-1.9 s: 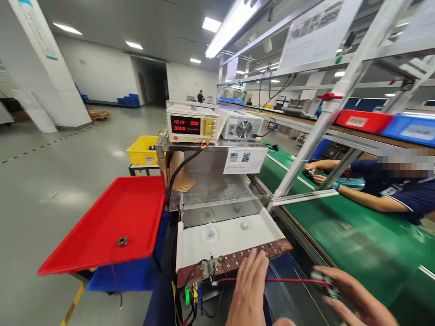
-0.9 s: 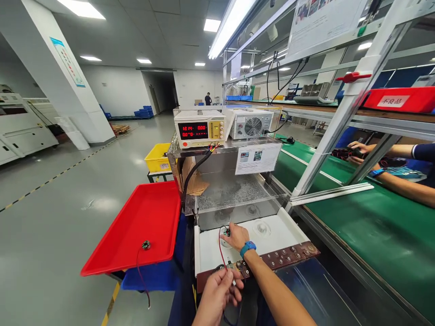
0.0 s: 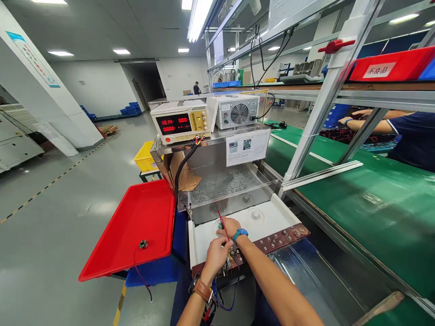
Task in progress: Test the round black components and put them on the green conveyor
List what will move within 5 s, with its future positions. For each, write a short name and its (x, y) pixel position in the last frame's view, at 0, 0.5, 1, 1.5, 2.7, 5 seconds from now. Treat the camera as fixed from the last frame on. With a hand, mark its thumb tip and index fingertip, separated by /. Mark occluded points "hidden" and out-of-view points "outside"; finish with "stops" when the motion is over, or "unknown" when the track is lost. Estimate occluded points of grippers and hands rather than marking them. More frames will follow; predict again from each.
round black component with red and black wires: (221, 225) (222, 226) (222, 227) (221, 226) (221, 226) (398, 205)
right hand: (219, 231)/(222, 223) (219, 231)/(222, 223) (219, 231)/(221, 224) (219, 231)/(221, 224) (219, 231)/(221, 224) outside

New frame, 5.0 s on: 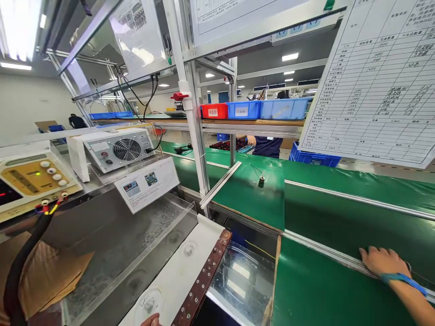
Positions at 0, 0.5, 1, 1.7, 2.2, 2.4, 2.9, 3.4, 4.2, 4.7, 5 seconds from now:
round black component with red and black wires: hidden hidden (282, 228) (165, 296) (164, 299) (163, 300) (162, 302) (154, 305) (149, 309) stops

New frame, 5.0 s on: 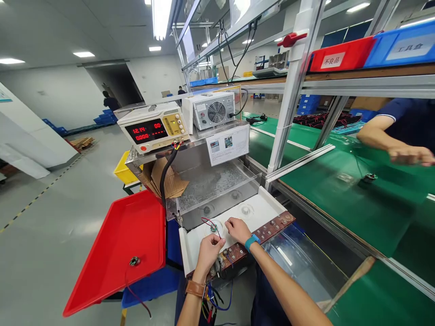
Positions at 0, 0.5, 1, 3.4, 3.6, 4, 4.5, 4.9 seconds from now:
round black component with red and black wires: (213, 228) (213, 228) (214, 228) (371, 186) stops
round black component with red and black wires: hidden hidden hidden outside (406, 258) (225, 219) (213, 226) (212, 227)
left hand: (227, 237)/(222, 244) (226, 240)/(222, 246) (225, 242)/(222, 246) (274, 241)/(268, 229) (299, 260)/(282, 225) (230, 276)/(238, 280) unknown
right hand: (226, 222)/(227, 228) (226, 222)/(226, 228) (220, 229)/(219, 225) outside (368, 253)/(364, 238) (228, 223)/(224, 217) (206, 232)/(214, 225) (212, 232)/(213, 224)

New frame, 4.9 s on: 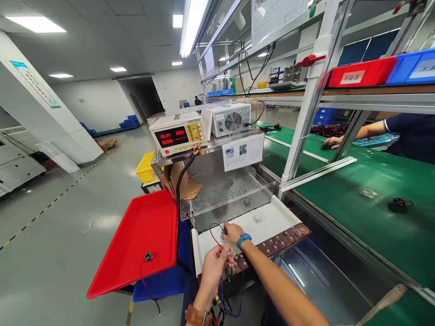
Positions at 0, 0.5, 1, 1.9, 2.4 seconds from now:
left hand: (230, 246)/(231, 251) (240, 245)/(236, 254) stops

